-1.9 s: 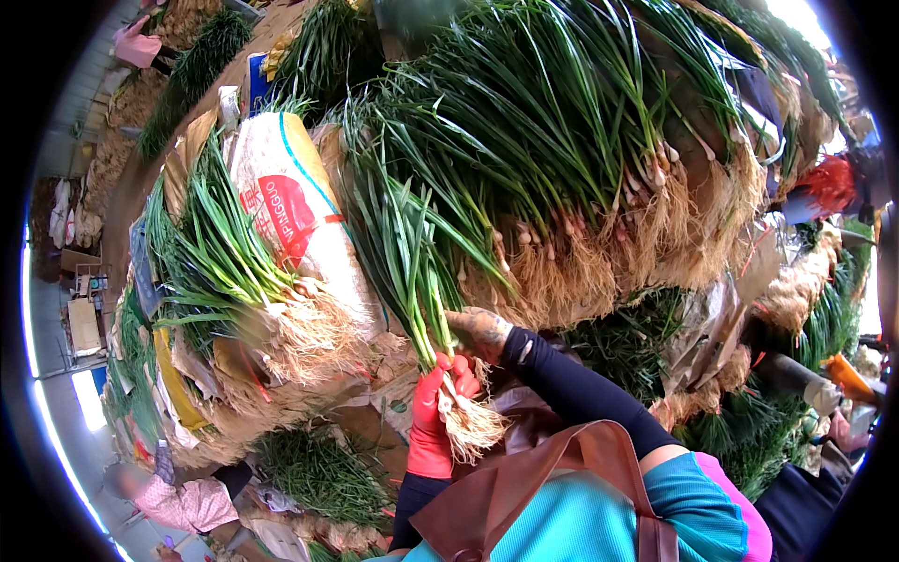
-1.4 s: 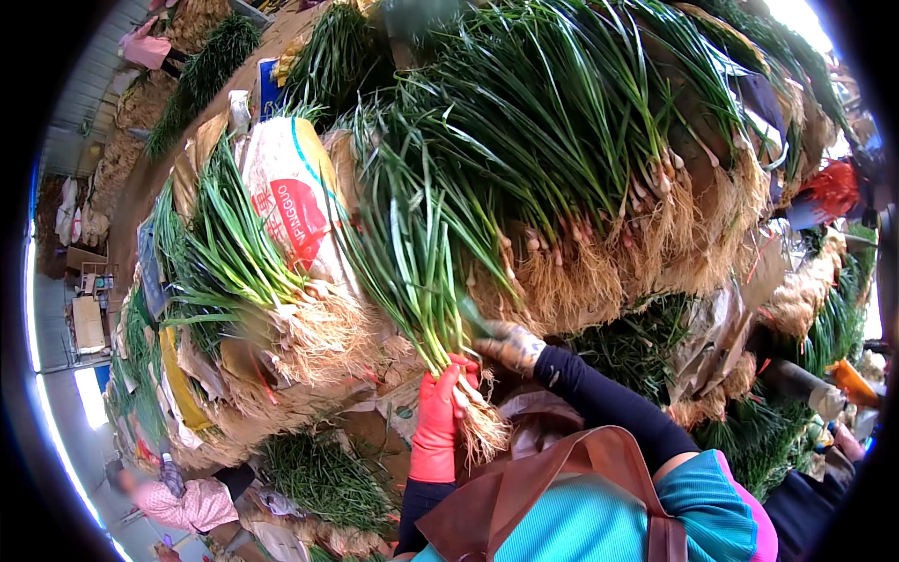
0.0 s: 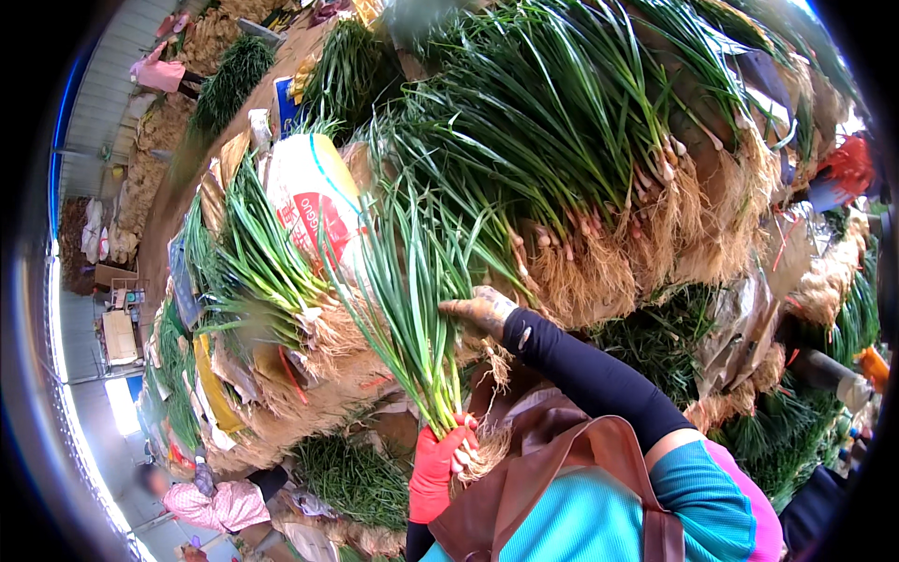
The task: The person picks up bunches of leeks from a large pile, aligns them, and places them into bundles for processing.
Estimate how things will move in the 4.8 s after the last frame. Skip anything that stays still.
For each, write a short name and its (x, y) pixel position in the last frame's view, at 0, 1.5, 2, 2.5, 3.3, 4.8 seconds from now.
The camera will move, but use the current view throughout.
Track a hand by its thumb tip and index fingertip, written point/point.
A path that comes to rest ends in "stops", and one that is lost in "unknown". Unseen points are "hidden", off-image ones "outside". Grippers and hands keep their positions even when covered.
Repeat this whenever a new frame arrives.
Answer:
bunch of green leeks: (420, 334) (438, 297) (441, 297) (436, 286) (402, 289) (416, 313)
left hand: (462, 426)/(467, 418) (471, 339)/(488, 335) (478, 346)/(489, 345) (442, 354)/(455, 352) (414, 332)/(433, 305) (447, 350)/(461, 342)
right hand: (441, 303)/(444, 317) (515, 348)/(518, 342) (502, 302)/(511, 294) (462, 333)/(449, 316) (512, 315)/(519, 310) (467, 283)/(478, 276)

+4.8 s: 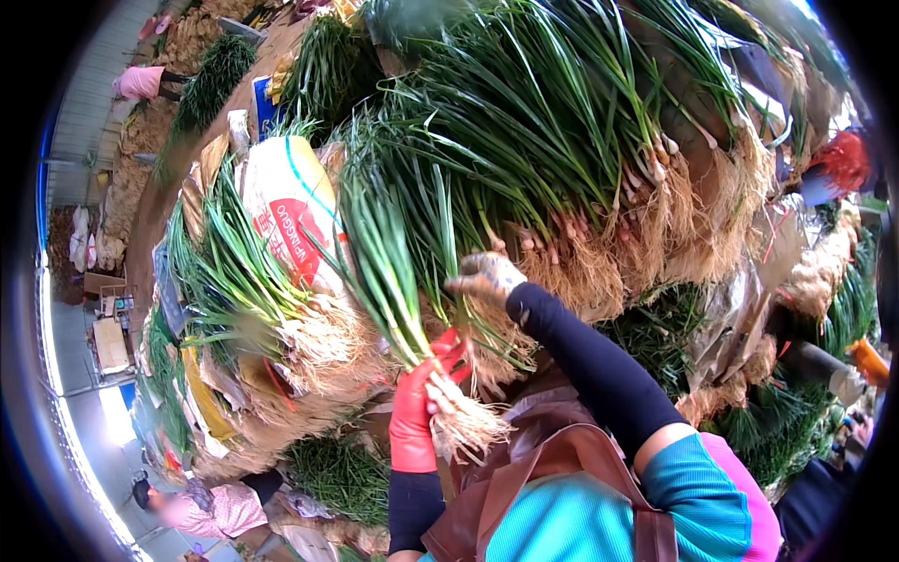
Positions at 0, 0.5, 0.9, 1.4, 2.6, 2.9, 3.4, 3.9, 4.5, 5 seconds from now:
bunch of green leeks: (398, 320) (423, 306) (425, 300) (434, 276) (436, 268) (450, 269) (452, 275) (340, 301) (476, 262) (461, 270)
left hand: (430, 358)/(445, 348) (455, 344)/(467, 341) (448, 342)/(461, 315) (462, 318)/(478, 304) (464, 316)/(474, 281) (489, 315)/(502, 301) (478, 332)/(493, 318) (400, 341)/(405, 317) (502, 321)/(519, 314) (483, 335)/(498, 323)
right hand: (450, 287)/(461, 278) (478, 307)/(477, 309) (529, 325)/(537, 323) (497, 331)/(506, 325) (561, 284)/(566, 278) (537, 332)/(537, 320) (512, 257)/(502, 262) (549, 241)/(561, 231) (538, 258)/(511, 272) (524, 296)/(530, 295)

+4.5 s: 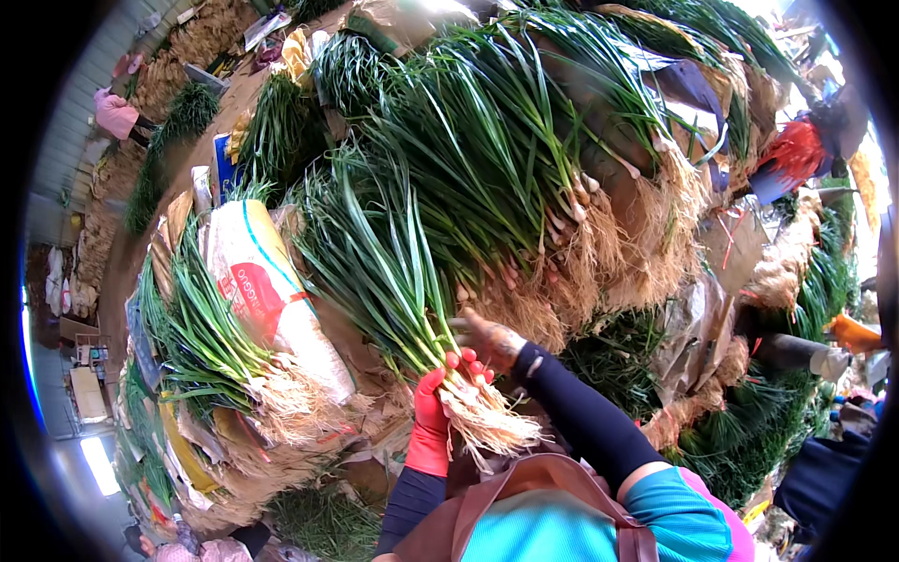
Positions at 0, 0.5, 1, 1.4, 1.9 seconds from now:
bunch of green leeks: (407, 320) (395, 329) (397, 331) (388, 322) (417, 314)
left hand: (437, 371)/(453, 363) (421, 385)/(434, 373) (419, 386)/(434, 375) (419, 365)/(438, 337) (447, 354)/(466, 343)
right hand: (469, 309)/(448, 323) (459, 345)/(465, 343) (453, 369)/(447, 360) (507, 299)/(509, 287) (474, 332)/(488, 331)

